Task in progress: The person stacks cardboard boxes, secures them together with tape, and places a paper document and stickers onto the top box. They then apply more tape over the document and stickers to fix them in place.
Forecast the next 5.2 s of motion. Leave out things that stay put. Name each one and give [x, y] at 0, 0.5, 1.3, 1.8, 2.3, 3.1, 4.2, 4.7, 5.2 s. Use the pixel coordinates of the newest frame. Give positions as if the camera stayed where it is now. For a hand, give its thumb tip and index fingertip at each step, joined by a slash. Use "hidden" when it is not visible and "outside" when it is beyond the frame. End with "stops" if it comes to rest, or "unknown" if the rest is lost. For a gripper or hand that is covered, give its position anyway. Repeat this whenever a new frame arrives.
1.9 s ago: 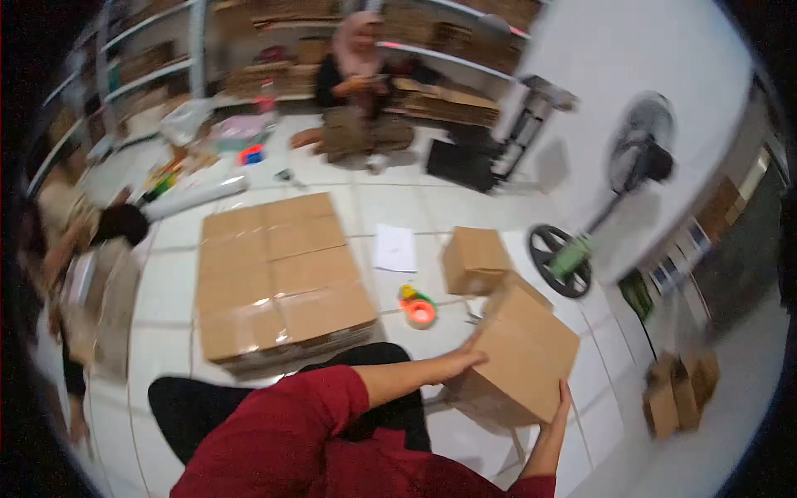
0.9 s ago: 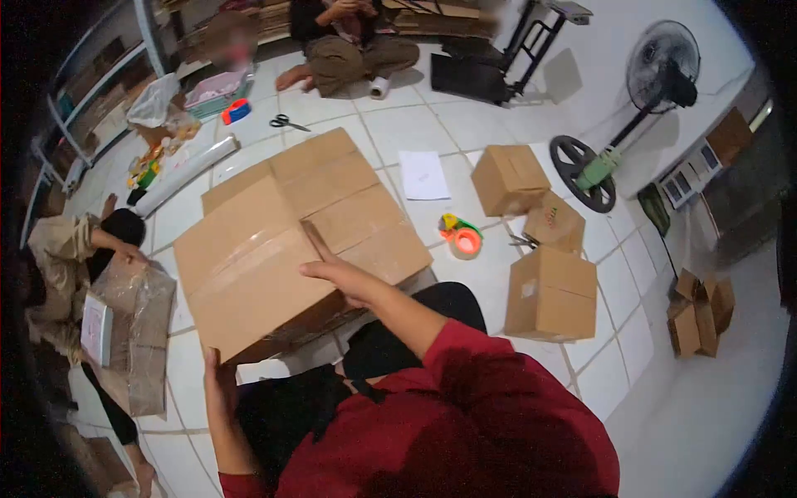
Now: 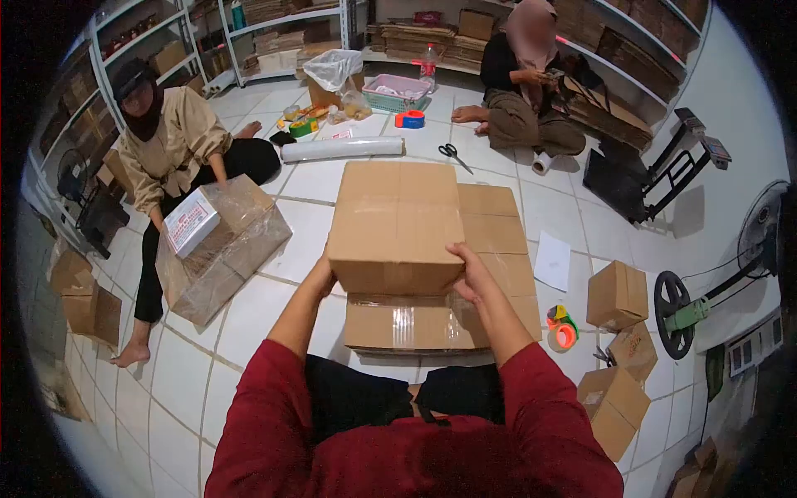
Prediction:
large brown cardboard box: [396, 227] [399, 190] [389, 185] [389, 185] [389, 185] [389, 185] [399, 187] stops
medium brown cardboard box: [614, 408] [614, 408] [614, 408] [613, 416] [630, 401] [504, 190] [487, 187] [501, 186] [500, 194]
left hand: [342, 238]/[350, 239] [333, 196]/[353, 195] [446, 306]/[445, 298] [594, 414]/[580, 398] [600, 403]/[600, 394] [464, 198]/[450, 165] [362, 167]/[353, 154] [353, 167]/[352, 160] [345, 187]/[350, 184]
right hand: [450, 246]/[439, 246] [448, 192]/[438, 196] [662, 397]/[666, 404] [615, 444]/[619, 437] [635, 436]/[648, 421] [553, 197]/[545, 192] [480, 149]/[493, 137] [547, 156]/[556, 150] [542, 214]/[529, 215]

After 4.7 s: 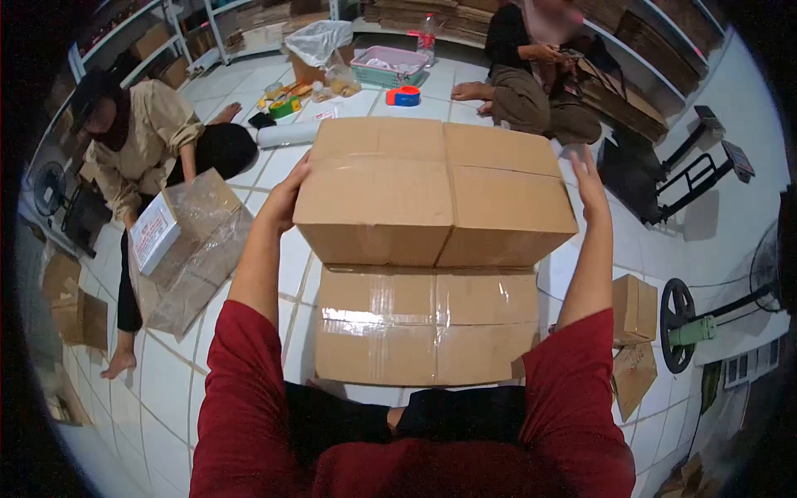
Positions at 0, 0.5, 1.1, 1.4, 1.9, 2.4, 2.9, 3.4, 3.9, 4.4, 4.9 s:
large brown cardboard box: [377, 189] [374, 188] [358, 184] stops
small taped cardboard box: [634, 309] [634, 309] [634, 309] [634, 309] [621, 310] [617, 311] [615, 322] [608, 350] [467, 324] [464, 312] [461, 322]
left hand: [317, 169]/[319, 156] [314, 189]/[323, 182] [304, 228]/[312, 230] [293, 314]/[285, 307] [423, 345]/[431, 338] [611, 303]/[605, 285] [601, 320]/[595, 307] [570, 401]/[558, 358] [426, 379]/[399, 331] [422, 358]/[393, 306] [334, 365]/[325, 339]
right hand: [568, 156]/[578, 147] [554, 225]/[538, 222] [593, 279]/[586, 277] [611, 348]/[608, 346] [655, 329]/[652, 330] [641, 327]/[634, 324] [634, 345]/[635, 334] [646, 383]/[650, 351] [527, 333]/[519, 303] [522, 311]/[511, 284] [531, 368]/[532, 348]

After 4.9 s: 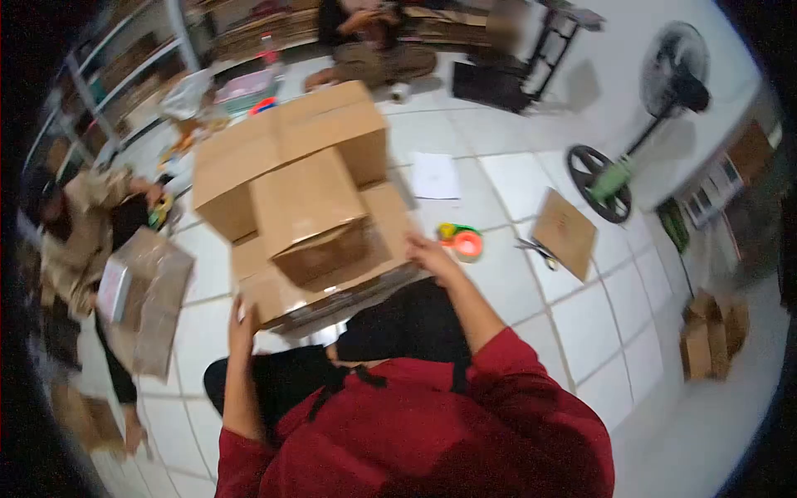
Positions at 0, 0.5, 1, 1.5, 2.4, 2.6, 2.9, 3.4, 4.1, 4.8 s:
flat cardboard piece with pizza logo: [564, 233] [564, 233] [565, 231] [571, 228] [282, 142] stops
left hand: [251, 306]/[242, 293] [221, 337]/[215, 328] [218, 349]/[213, 347] [220, 346]/[213, 344] [217, 353]/[214, 350] [216, 353]/[213, 349] [214, 351]/[212, 347] [215, 350]/[213, 347] [232, 343]/[232, 357] [231, 343]/[232, 358]
right hand: [410, 246]/[408, 233] [549, 250]/[543, 249] [536, 232]/[527, 225] [558, 231]/[551, 227] [359, 120]/[358, 121] [344, 135]/[347, 135] [347, 124]/[357, 117] [362, 131]/[369, 128] [431, 238]/[430, 239] [430, 238]/[431, 239]

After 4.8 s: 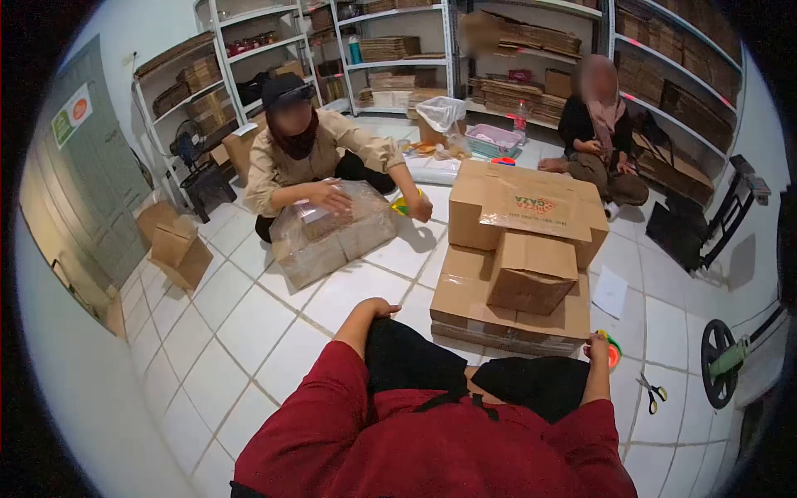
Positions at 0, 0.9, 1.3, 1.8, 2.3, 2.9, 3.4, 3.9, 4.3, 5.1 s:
flat cardboard piece with pizza logo: [536, 204] [536, 204] [535, 203] [535, 205] [537, 198] [534, 204] [534, 204] [534, 204] [536, 202] [624, 216]
left hand: [401, 309]/[387, 320] [469, 211]/[469, 224] [491, 207]/[489, 208] [489, 211]/[490, 215] [536, 192]/[530, 172] [517, 209]/[515, 193] [418, 262]/[416, 259] [439, 280]/[435, 272] [422, 275]/[420, 271] [420, 279]/[419, 281]
right hand: [591, 333]/[591, 335] [595, 237]/[590, 244] [587, 229]/[587, 228] [585, 233]/[582, 235] [561, 186]/[572, 162] [569, 217]/[574, 206] [598, 316]/[602, 314] [556, 294]/[571, 267] [592, 217]/[586, 225] [683, 264]/[683, 255]

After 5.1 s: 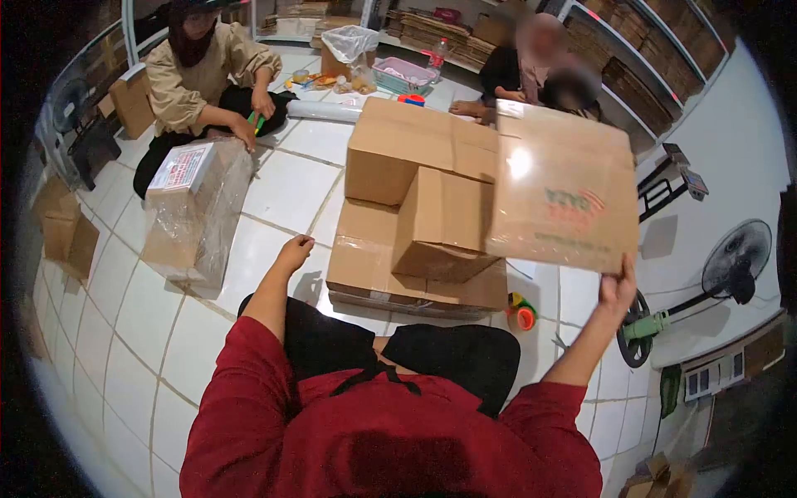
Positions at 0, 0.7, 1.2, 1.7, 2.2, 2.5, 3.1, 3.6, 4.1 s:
flat cardboard piece with pizza logo: [564, 189] [546, 391] stops
white paper document: [528, 249] [528, 249] [528, 249] [528, 249] [511, 213] [556, 244] [621, 381] [564, 401] [566, 385]
left hand: [313, 242]/[311, 242] [309, 250]/[306, 252] [306, 252]/[301, 254] [304, 246]/[302, 246] [303, 245]/[299, 243] [290, 242]/[288, 241] [325, 223]/[322, 217] [301, 245]/[301, 234] [288, 252]/[287, 244]
right hand: [626, 256]/[624, 244] [535, 426]/[540, 423] [540, 324]/[555, 311] [510, 252]/[511, 247] [513, 227]/[506, 234] [563, 263]/[567, 264] [608, 392]/[615, 388] [533, 383]/[547, 383] [565, 390]/[564, 391]

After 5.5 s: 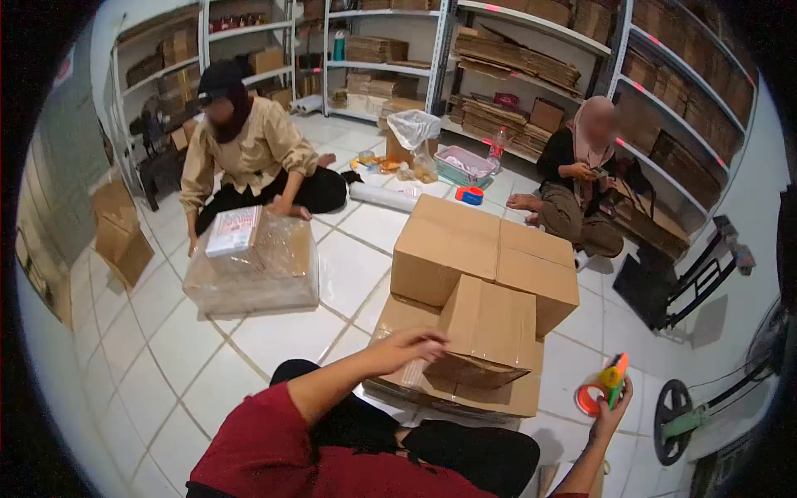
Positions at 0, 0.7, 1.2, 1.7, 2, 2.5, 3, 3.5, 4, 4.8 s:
orange and green tape dispenser: [603, 387] [442, 324] [398, 272] [351, 225] [389, 177] [366, 201] [383, 199] [398, 199] [458, 191] [607, 277]
left hand: [433, 344]/[443, 338] [420, 297]/[442, 309] [403, 266]/[416, 267] [375, 226]/[380, 226] [357, 238]/[360, 240] [401, 265]/[403, 272] [402, 263]/[390, 265] [397, 226]/[400, 223] [429, 254]/[426, 233] [427, 252]/[432, 234]
right hand: [600, 398]/[620, 382] [479, 337]/[479, 297] [446, 290]/[417, 259] [400, 226]/[365, 213] [421, 178]/[398, 163] [392, 194]/[376, 192] [407, 188]/[394, 191] [424, 190]/[406, 191] [481, 197]/[461, 183] [611, 287]/[609, 265]

